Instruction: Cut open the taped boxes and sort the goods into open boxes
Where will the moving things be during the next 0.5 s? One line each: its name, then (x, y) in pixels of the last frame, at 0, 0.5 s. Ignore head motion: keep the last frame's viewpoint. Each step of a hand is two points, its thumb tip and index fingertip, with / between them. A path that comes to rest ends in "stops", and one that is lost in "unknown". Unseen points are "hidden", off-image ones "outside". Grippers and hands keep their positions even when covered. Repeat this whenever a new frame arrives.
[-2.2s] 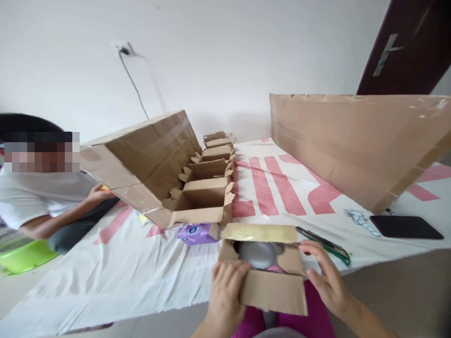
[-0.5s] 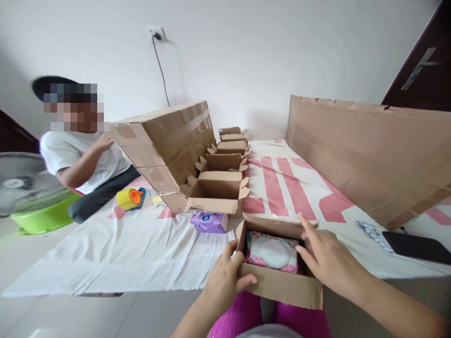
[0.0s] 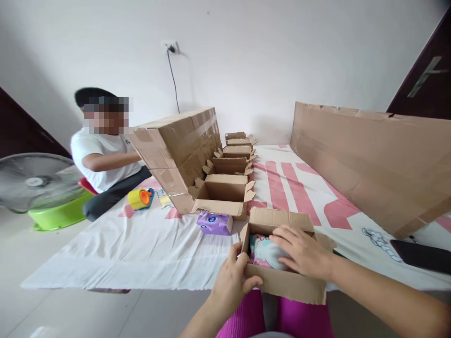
right hand: (281, 257)/(273, 237) (292, 262)/(280, 247)

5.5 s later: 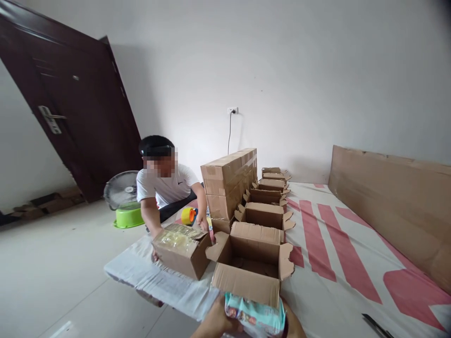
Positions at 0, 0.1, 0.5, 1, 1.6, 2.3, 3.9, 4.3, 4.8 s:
small cardboard box: hidden (250, 261) (251, 259) (256, 242) (256, 223) stops
teal and pink wet wipes pack: hidden (255, 314) (255, 306) (262, 283) (256, 281) (255, 252) stops
cardboard box with shiny tape: (182, 250) (182, 250) (182, 250) (182, 250) (182, 250) (190, 252) (280, 314) (321, 317) (320, 314)
green utility knife: (378, 327) (378, 327) (378, 327) (378, 327) (378, 327) (378, 327) (378, 327) outside (397, 336)

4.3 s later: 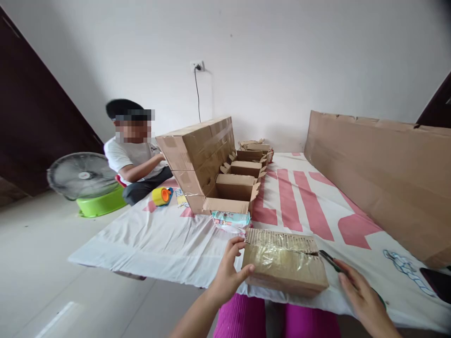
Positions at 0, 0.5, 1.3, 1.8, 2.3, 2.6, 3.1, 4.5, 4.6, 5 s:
cardboard box with shiny tape: (283, 263) (284, 262) (283, 265) (284, 262) (284, 263) (284, 264) (286, 265) (285, 263) (284, 274) (284, 273)
green utility knife: (345, 272) (339, 261) (259, 240) (295, 244) (271, 237) (264, 241) (266, 241) (292, 243) (300, 250) (345, 250)
left hand: (255, 263)/(251, 248) (251, 261)/(248, 255) (250, 260)/(253, 250) (250, 258)/(254, 251) (251, 257)/(257, 255) (251, 259)/(257, 252) (252, 257)/(258, 252) (251, 265)/(256, 267) (252, 274)/(254, 277) (250, 267)/(254, 274)
right hand: (335, 275)/(331, 262) (344, 266)/(343, 258) (283, 239)/(265, 239) (324, 245)/(299, 243) (293, 238)/(276, 235) (283, 240)/(268, 240) (284, 240)/(269, 240) (317, 246)/(298, 249) (331, 258)/(306, 258) (347, 263)/(345, 248)

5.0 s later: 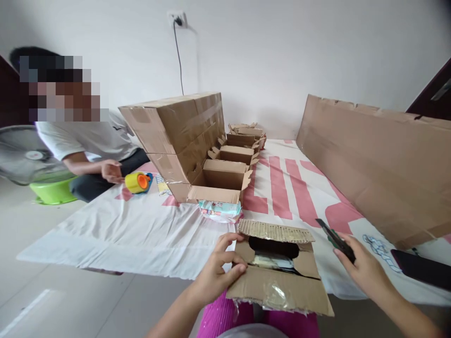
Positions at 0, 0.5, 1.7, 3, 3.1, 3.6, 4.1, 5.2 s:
cardboard box with shiny tape: (276, 266) (277, 255) (277, 257) (276, 251) (276, 251) (276, 250) (275, 250) (274, 256)
green utility knife: (337, 241) (324, 256) (349, 278) stops
white and brown snack pouch: (273, 262) (273, 262) (273, 262) (273, 262) (273, 262) (264, 257) (265, 249) (342, 239)
left hand: (242, 262)/(245, 269) (258, 279)/(262, 226) (257, 275)/(260, 230) (251, 280)/(255, 227) (251, 279)/(254, 229) (251, 280)/(253, 233) (251, 280)/(253, 233) (238, 292)/(260, 285)
right hand: (336, 251)/(334, 237) (313, 252)/(307, 242) (302, 246)/(298, 224) (314, 248)/(309, 228) (315, 244)/(314, 225) (291, 263)/(279, 255) (291, 245)/(280, 245) (374, 256)/(373, 252)

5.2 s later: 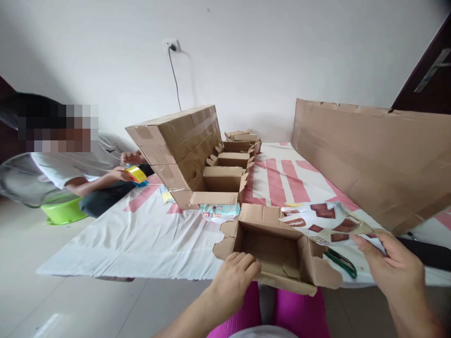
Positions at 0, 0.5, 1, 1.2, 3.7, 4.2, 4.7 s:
cardboard box with shiny tape: (273, 251) (252, 239) (212, 231) (217, 230) (217, 236) (232, 243) (256, 254)
white and brown snack pouch: (326, 223) (345, 242) (323, 246) (315, 248) hidden (245, 266) (291, 264)
left hand: (240, 283)/(259, 275) (231, 264)/(239, 263) (194, 259)/(212, 245) (207, 261)/(224, 239) (237, 305)/(241, 291) unknown
right hand: (356, 237)/(356, 234) (369, 256)/(375, 253) unknown

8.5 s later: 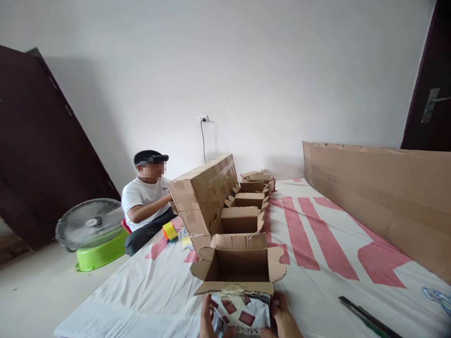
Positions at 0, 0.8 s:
cardboard box with shiny tape: (237, 268) (239, 253)
white and brown snack pouch: (241, 315) (242, 294)
right hand: (262, 333)/(261, 302) (266, 309)/(264, 288)

